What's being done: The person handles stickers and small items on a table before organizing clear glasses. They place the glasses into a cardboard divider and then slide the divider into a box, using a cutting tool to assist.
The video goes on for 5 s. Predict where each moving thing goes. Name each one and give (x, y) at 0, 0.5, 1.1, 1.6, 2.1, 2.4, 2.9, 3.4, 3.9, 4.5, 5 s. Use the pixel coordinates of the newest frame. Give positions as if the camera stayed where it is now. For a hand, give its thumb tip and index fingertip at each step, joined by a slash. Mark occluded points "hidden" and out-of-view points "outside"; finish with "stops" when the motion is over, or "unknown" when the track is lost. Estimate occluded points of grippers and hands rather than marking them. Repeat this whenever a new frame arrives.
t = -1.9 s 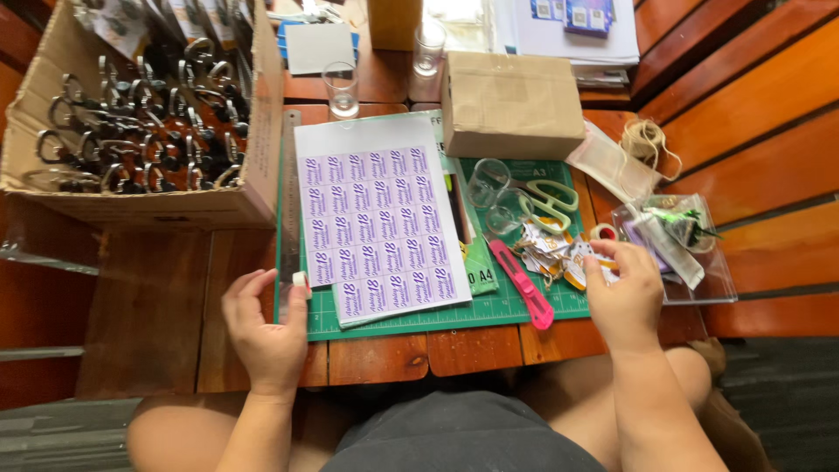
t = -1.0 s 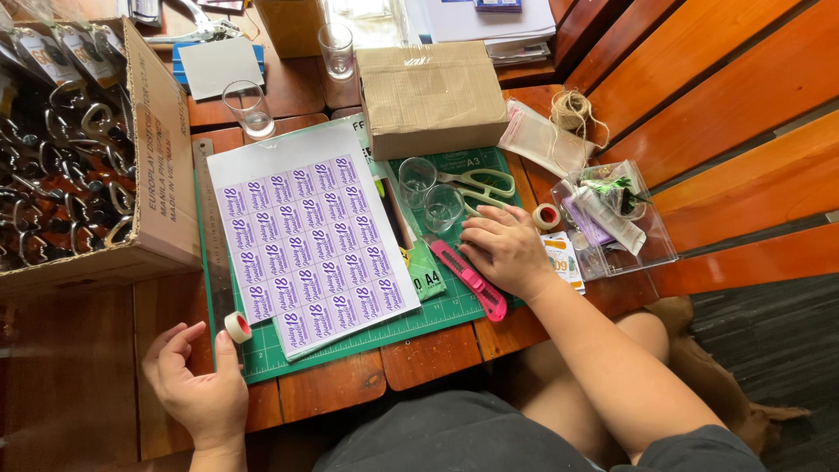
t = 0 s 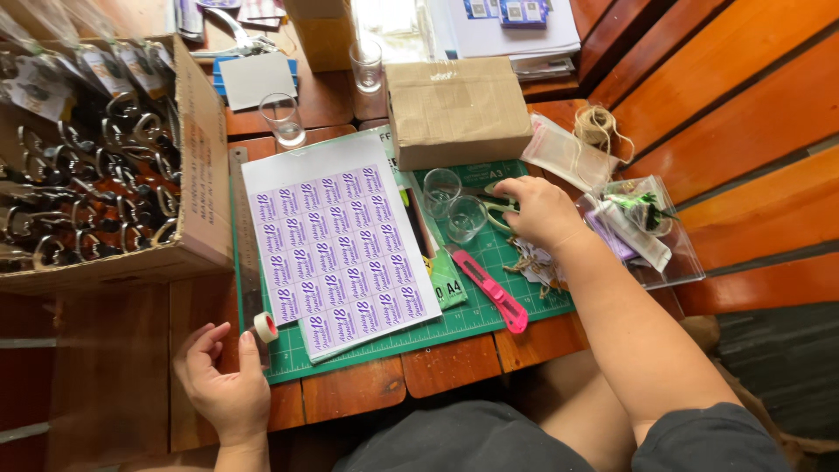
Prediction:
green-handled scissors: (496, 202) (543, 195) (543, 150) (551, 157) stops
small white tape roll: (265, 328) (265, 328) (265, 328) (278, 314) (132, 325) (116, 335) (276, 209) (462, 106) (693, 274) (617, 278) (617, 278)
pink utility knife: (489, 290) (489, 290) (489, 290) (489, 290) (489, 290) (478, 279) (479, 277) (479, 280) (471, 269) (484, 285) (480, 281)
left hand: (243, 336)/(226, 330) (244, 336)/(226, 330) (252, 336)/(250, 335) (299, 336)/(262, 307) (143, 329)/(105, 329) (126, 336)/(99, 335) (283, 219)/(267, 197) (470, 113)/(463, 105) (697, 289)/(703, 261) (472, 245)/(461, 219) (254, 348)/(240, 343)
right hand: (508, 214)/(494, 193) (555, 215)/(537, 194) (540, 163)/(546, 155) (508, 212)/(506, 209) (492, 281)/(490, 275) (485, 288)/(483, 284) (477, 292)/(482, 283) (476, 298)/(483, 288) (477, 275)/(485, 273) (479, 294)/(483, 291) (479, 295)/(483, 280)

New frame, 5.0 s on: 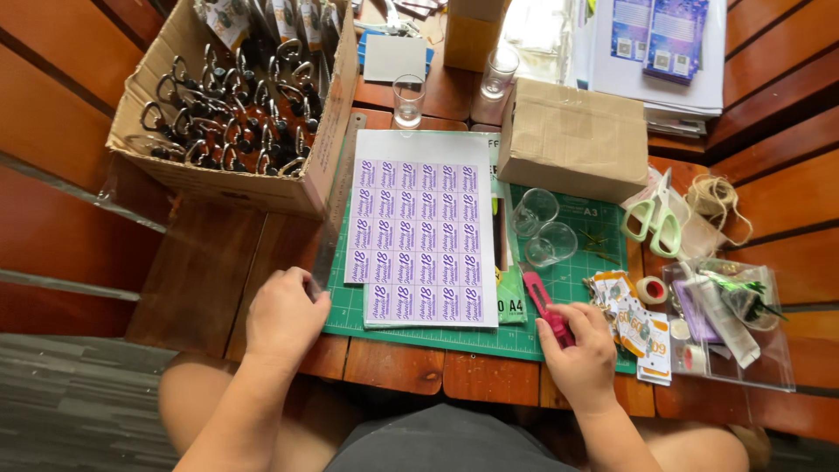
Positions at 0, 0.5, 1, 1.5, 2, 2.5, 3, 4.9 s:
metal ruler: (337, 207) (331, 214) (350, 183) stops
clear shot glass: (551, 245) (551, 245) (568, 226) (583, 233) stops
clear shot glass: (534, 212) (534, 212) (555, 205) (565, 201) stops
purple printed sticker sheets: (423, 229) (423, 229) (423, 229) (422, 220) (410, 204) (397, 209) (395, 190) (411, 227)
green inkjet sticker paper pack: (506, 266) (506, 266) (506, 266) (506, 266) (449, 258) (441, 249) (443, 233) outside
left hand: (321, 294)/(309, 285) (312, 294)/(300, 294) (440, 331)/(440, 293) (447, 309)/(456, 297) (365, 266)/(372, 257) (351, 275)/(351, 260) (326, 240)/(330, 229) (456, 315)/(444, 310)
right hand: (541, 322)/(550, 310) (525, 241)/(550, 207) (543, 224)/(559, 223) (519, 259)/(531, 247) (504, 238)/(514, 227) (519, 227)/(522, 204) (502, 253)/(495, 225) (794, 17)/(800, 2)

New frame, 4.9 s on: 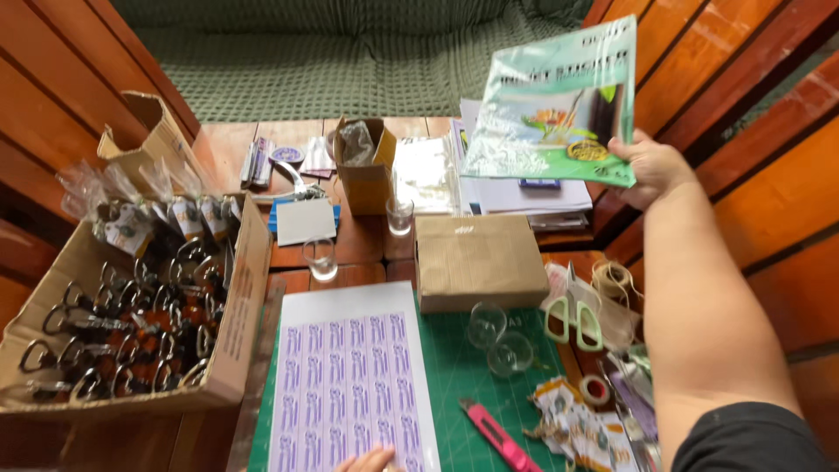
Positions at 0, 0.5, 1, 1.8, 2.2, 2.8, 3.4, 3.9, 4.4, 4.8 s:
small white tape roll: (661, 457) (661, 457) (661, 457) hidden hidden hidden (676, 416) (674, 418) stops
green inkjet sticker paper pack: (557, 108) (518, 158) (533, 192) stops
white tube bunched with plastic packets: (636, 387) (636, 387) (636, 387) (636, 387) (674, 390) (685, 395) (682, 378) (686, 377) (684, 376) (697, 374)
right hand: (610, 144)/(610, 133) (581, 157)/(585, 164) unknown

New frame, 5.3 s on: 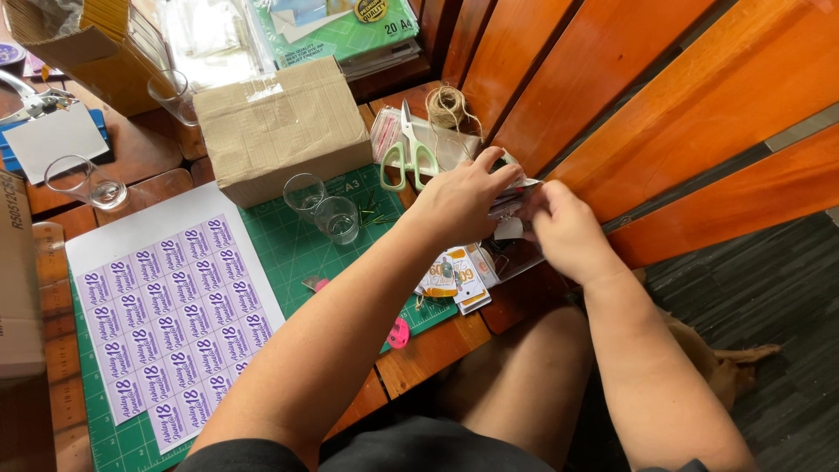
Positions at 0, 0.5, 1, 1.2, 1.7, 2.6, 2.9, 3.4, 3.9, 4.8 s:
white tube bunched with plastic packets: (511, 187) (513, 184) (512, 183) (512, 184) (509, 206) (495, 207) stops
stack of small black labels: hidden hidden hidden (527, 230) (576, 244) (304, 277) (269, 278) (270, 306) (242, 320) (228, 328)
small black label: hidden hidden hidden hidden hidden (296, 302) (212, 309) (230, 353) (232, 353) (237, 352)
left hand: (488, 225)/(514, 174) (493, 219)/(513, 168) (492, 217)/(512, 166) (490, 220)/(512, 167) (497, 257)/(515, 195) (277, 321)/(272, 317) (194, 344)/(182, 340) (191, 350)/(190, 343) (202, 333)/(211, 326) (198, 347)/(180, 346)
right hand: (527, 207)/(520, 207) (505, 250)/(516, 231) (513, 234)/(522, 229) (527, 233)/(531, 233) (571, 245)/(579, 236) (295, 281)/(295, 284) (255, 272)/(257, 275) (249, 303)/(251, 299) (234, 340)/(234, 298) (250, 312)/(262, 292)

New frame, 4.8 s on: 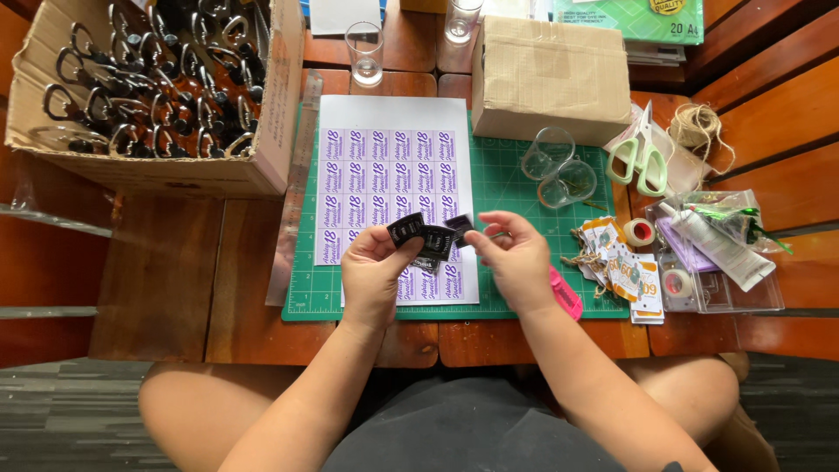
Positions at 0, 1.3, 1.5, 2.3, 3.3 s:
white tube bunched with plastic packets: (714, 240) (714, 240) (714, 240) (706, 230) (704, 208)
stack of small black labels: (430, 233) (457, 225) stops
small black label: (406, 229) (397, 234) (413, 235) (436, 228) (436, 228)
left hand: (424, 238)/(406, 229) (401, 245)/(387, 245) (418, 247)/(405, 249) (431, 229)/(405, 203) (465, 238)/(452, 220)
right hand: (471, 229)/(486, 217) (468, 226)/(493, 248) (545, 228)/(557, 255) (719, 291)/(740, 207) (757, 232)/(722, 195)

